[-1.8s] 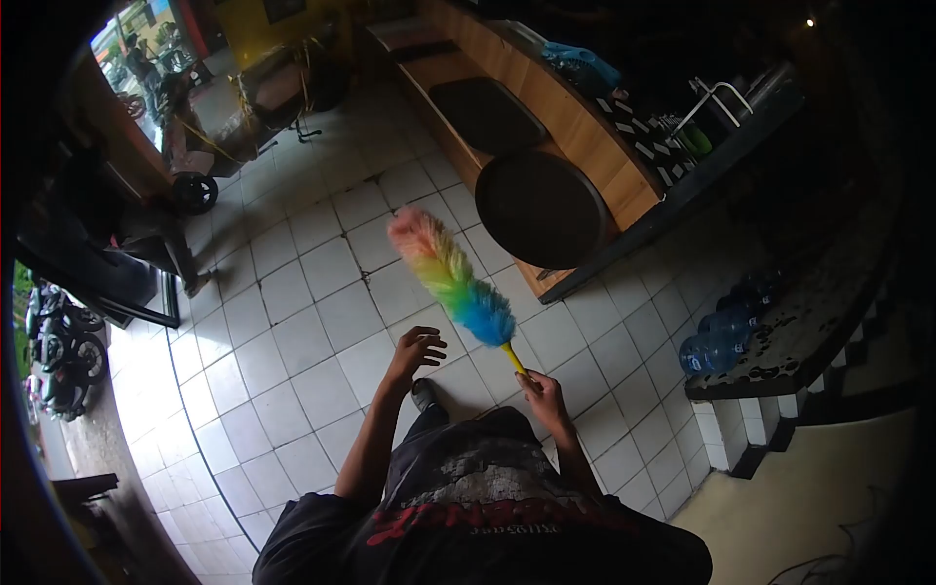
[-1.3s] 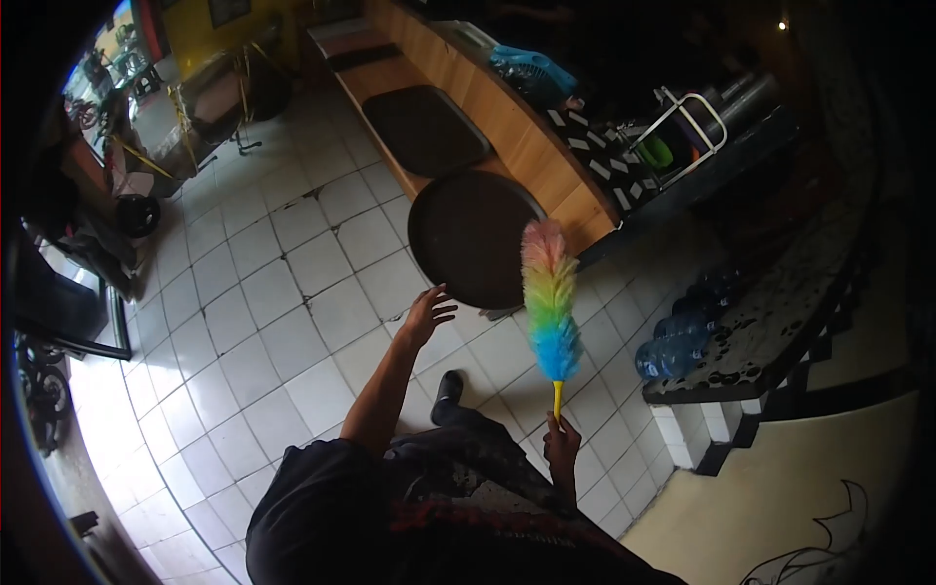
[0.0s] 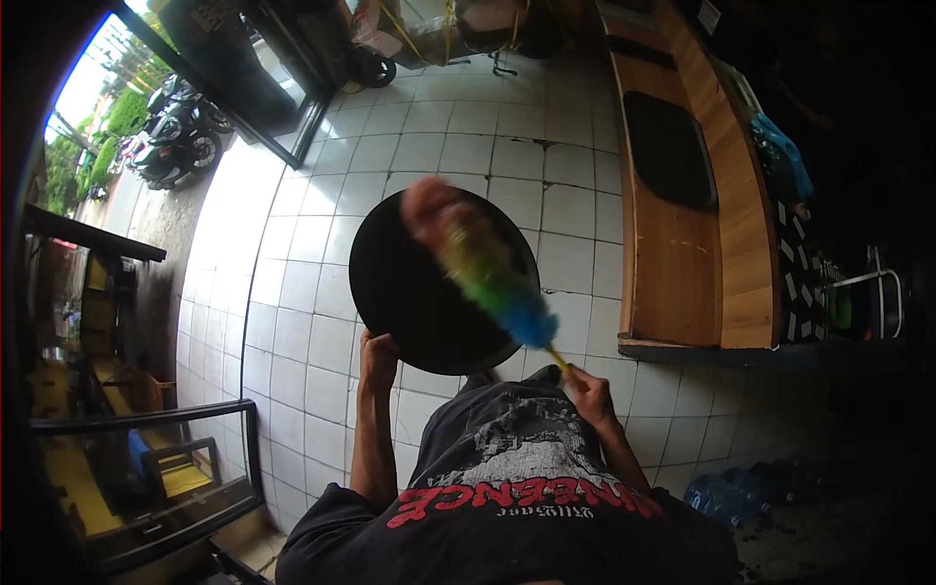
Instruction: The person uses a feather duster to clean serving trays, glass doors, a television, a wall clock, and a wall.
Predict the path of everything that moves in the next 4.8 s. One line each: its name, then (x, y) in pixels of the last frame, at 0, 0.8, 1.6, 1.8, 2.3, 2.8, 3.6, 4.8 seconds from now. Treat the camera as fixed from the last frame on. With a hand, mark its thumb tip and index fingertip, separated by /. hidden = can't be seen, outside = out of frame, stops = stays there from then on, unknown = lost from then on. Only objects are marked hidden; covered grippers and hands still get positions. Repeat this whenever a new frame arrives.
rainbow feather duster: (490, 278) (515, 236) (467, 362) (599, 249) (575, 246) (576, 250) (634, 309) (674, 315)
round black tray: (443, 281) (347, 273) (451, 239) (483, 252) (522, 252) (560, 251) (636, 281) (662, 285)
left hand: (396, 342)/(397, 328) (325, 344)/(321, 333) (388, 321)/(386, 318) (413, 326)/(412, 319) (454, 321)/(457, 304) (490, 318)/(489, 310) (566, 312)/(572, 304) (610, 316)/(615, 312)
right hand: (568, 374)/(569, 367) (542, 340)/(539, 343) (528, 386)/(520, 386) (590, 360)/(578, 359) (612, 352)/(613, 351) (625, 351)/(624, 346) (672, 413)/(674, 409) (675, 418)/(669, 425)

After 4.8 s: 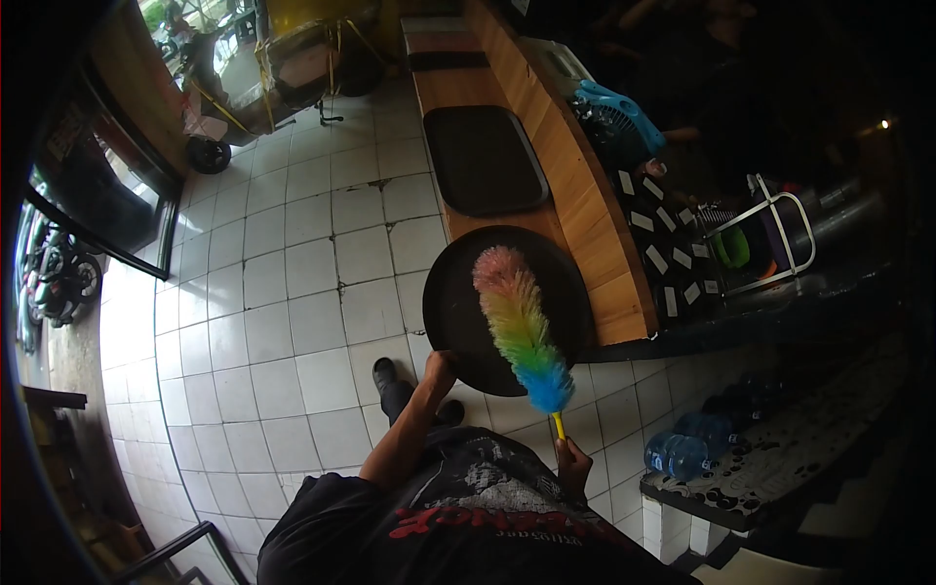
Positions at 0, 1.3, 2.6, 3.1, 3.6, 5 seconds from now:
rainbow feather duster: (526, 339) (567, 306) (364, 207) (263, 288) (279, 298) (358, 288)
rectangular black tray: (486, 161) (481, 156) (261, 237) (244, 290) (277, 272) (245, 220)
left hand: (457, 364)/(461, 358) (454, 179)/(444, 193) (230, 300)/(249, 304) (224, 364)/(244, 360) (255, 333)/(259, 337) (239, 298)/(237, 297)
right hand: (562, 442)/(560, 448) (518, 412)/(521, 413) (440, 287)/(448, 280) (392, 302)/(394, 298) (400, 313)/(401, 302) (371, 294)/(360, 306)

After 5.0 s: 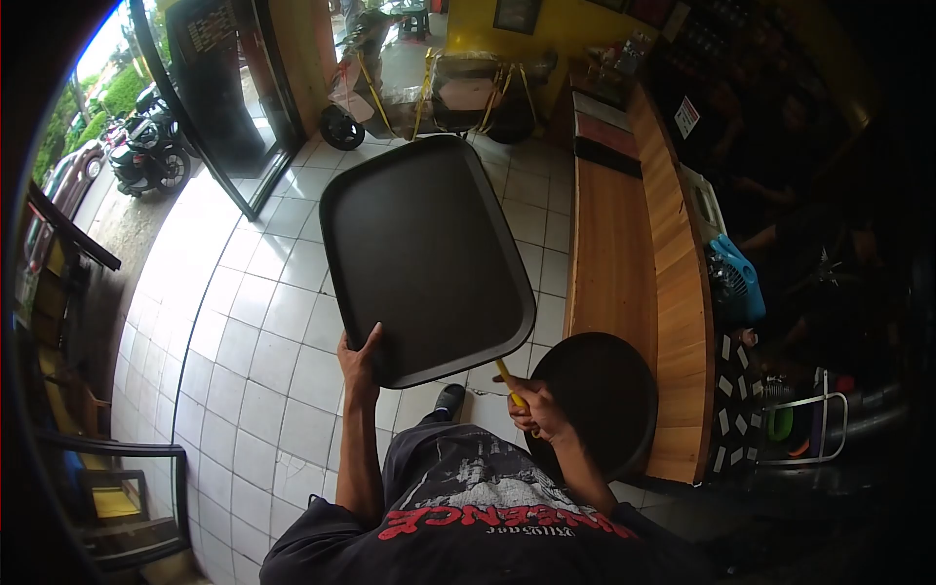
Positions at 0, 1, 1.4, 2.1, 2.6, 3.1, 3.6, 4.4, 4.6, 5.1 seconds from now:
rainbow feather duster: (505, 371) (616, 267) (670, 341) (645, 406) (646, 437) (644, 442) (632, 449) (562, 415) (514, 409) (285, 330)
rectangular black tray: (426, 260) (532, 263) (574, 250) (602, 259) (612, 262) (619, 258) stops
left hand: (380, 326)/(372, 319) (476, 268)/(470, 270) (532, 245)/(524, 254) (572, 260)/(564, 263) (583, 265)/(575, 257) (570, 305)/(554, 311) (545, 407)/(536, 405) (358, 405)/(362, 405) (300, 396)/(306, 401) (255, 355)/(266, 360)
right hand: (516, 383)/(498, 386) (606, 362)/(611, 368) (613, 419)/(612, 424) (570, 484)/(578, 484) (567, 503)/(571, 505) (571, 517)/(573, 514) (586, 545)/(591, 539) (525, 492)/(524, 492) (474, 481)/(474, 485) (320, 405)/(330, 402)

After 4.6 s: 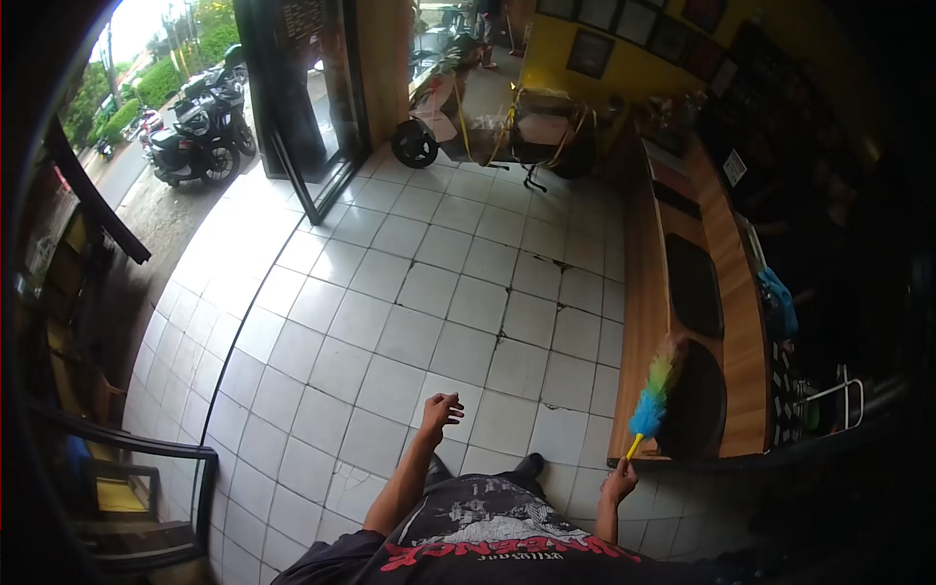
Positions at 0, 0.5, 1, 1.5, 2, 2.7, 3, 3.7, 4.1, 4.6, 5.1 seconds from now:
rainbow feather duster: (655, 392) (431, 327) (331, 235) (322, 204) (339, 131) (399, 89) (413, 79) (406, 87) (402, 42) (356, 61) (342, 38)
left hand: (456, 392)/(457, 399) (396, 351)/(399, 358) (307, 240)/(313, 243) (293, 207)/(299, 205) (327, 131)/(328, 134) (350, 121)/(354, 124) (347, 97)/(350, 99) (354, 87)/(356, 91) (358, 86)/(359, 90) (354, 91)/(354, 95) (344, 103)/(344, 107)
right hand: (624, 457)/(617, 463) (481, 400)/(486, 398) (411, 255)/(412, 251) (384, 205)/(384, 204) (382, 139)/(387, 140) (419, 97)/(423, 101) (419, 92)/(422, 95) (410, 96)/(411, 100) (396, 58)/(393, 60) (360, 66)/(358, 67) (327, 49)/(326, 53)

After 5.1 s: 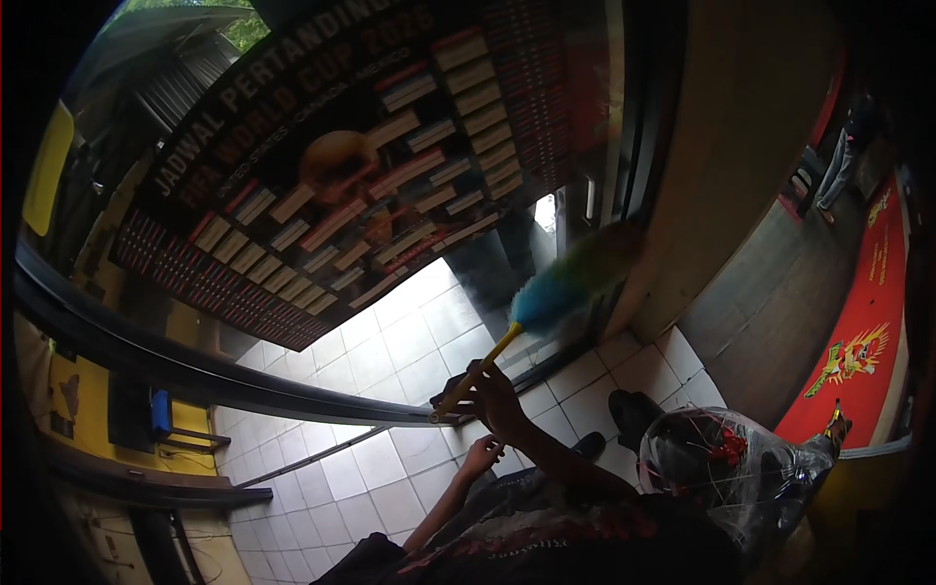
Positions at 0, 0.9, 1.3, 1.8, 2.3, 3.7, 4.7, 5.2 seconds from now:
rainbow feather duster: (570, 284) (401, 259) (425, 263) (350, 253) (430, 228) hidden (479, 326) (345, 274)
left hand: (502, 445)/(502, 444) (284, 439)/(282, 432) outside outside (174, 381)/(150, 365) (191, 369)/(163, 357) (195, 372)/(166, 353) (179, 367)/(168, 352)
right hand: (475, 368)/(469, 371) (388, 379)/(395, 375) (382, 343)/(390, 339) (355, 368)/(367, 363) (391, 340)/(404, 318) unknown

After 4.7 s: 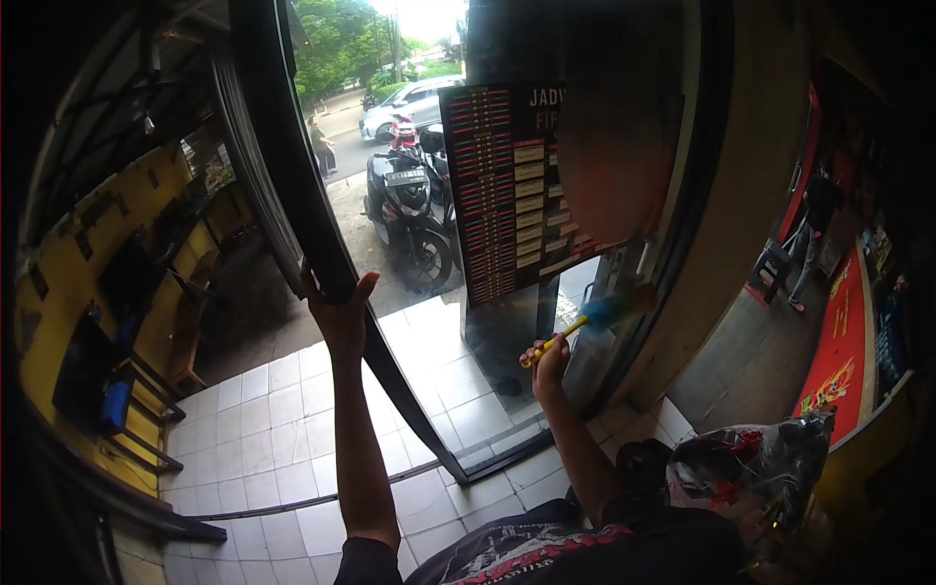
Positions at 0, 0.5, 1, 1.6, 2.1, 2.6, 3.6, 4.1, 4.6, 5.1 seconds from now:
rainbow feather duster: (611, 309) (523, 253) (511, 292) (470, 232) (618, 262) (569, 360) (593, 366) (514, 430) (506, 432) (492, 438)
left hand: (376, 275)/(316, 251) (339, 269)/(312, 254) (345, 265)/(314, 252) (343, 266)/(311, 253) (344, 264)/(312, 251) (342, 265)/(318, 253) (304, 283)/(312, 276) (312, 278)/(325, 266) (326, 272)/(316, 276) (351, 268)/(325, 258)
right hand: (563, 333)/(550, 333) (496, 361)/(494, 364) (477, 411)/(483, 407) (494, 361)/(500, 355) (535, 325)/(529, 328) (500, 375)/(492, 383) (551, 375)/(547, 381) (511, 438)/(512, 443) (525, 415)/(524, 414) (540, 417)/(541, 412)

